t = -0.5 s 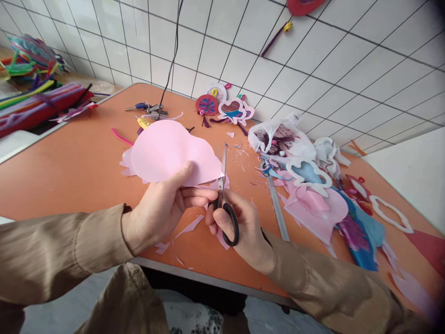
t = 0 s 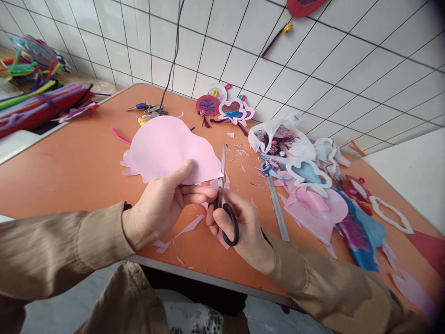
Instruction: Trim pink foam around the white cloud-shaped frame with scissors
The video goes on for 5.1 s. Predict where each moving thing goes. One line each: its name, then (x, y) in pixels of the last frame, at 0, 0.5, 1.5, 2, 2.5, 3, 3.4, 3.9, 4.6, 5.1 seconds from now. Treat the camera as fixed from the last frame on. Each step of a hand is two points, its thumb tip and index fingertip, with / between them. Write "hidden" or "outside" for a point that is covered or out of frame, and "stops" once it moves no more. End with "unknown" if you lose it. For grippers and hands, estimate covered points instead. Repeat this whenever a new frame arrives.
pink gourd-shaped foam sheet: (171, 151) (169, 146) (170, 141) (172, 135) (172, 135) (172, 134) (172, 134) (172, 132) (176, 131) (178, 132)
left hand: (192, 165)/(205, 172) (189, 160)/(196, 165) (190, 157)/(193, 162) (189, 154)/(193, 160) (189, 154)/(191, 158) (189, 155)/(191, 157) (190, 154)/(191, 156) (192, 155)/(192, 156) (198, 158)/(193, 161) (199, 161)/(195, 165)
right hand: (210, 209)/(209, 209) (209, 210)/(209, 209) (206, 211)/(207, 207) (201, 216)/(205, 211) (202, 214)/(205, 211) (200, 217)/(204, 212) (202, 217)/(204, 213) (209, 223)/(204, 214) (212, 221)/(206, 212) (210, 219)/(206, 211)

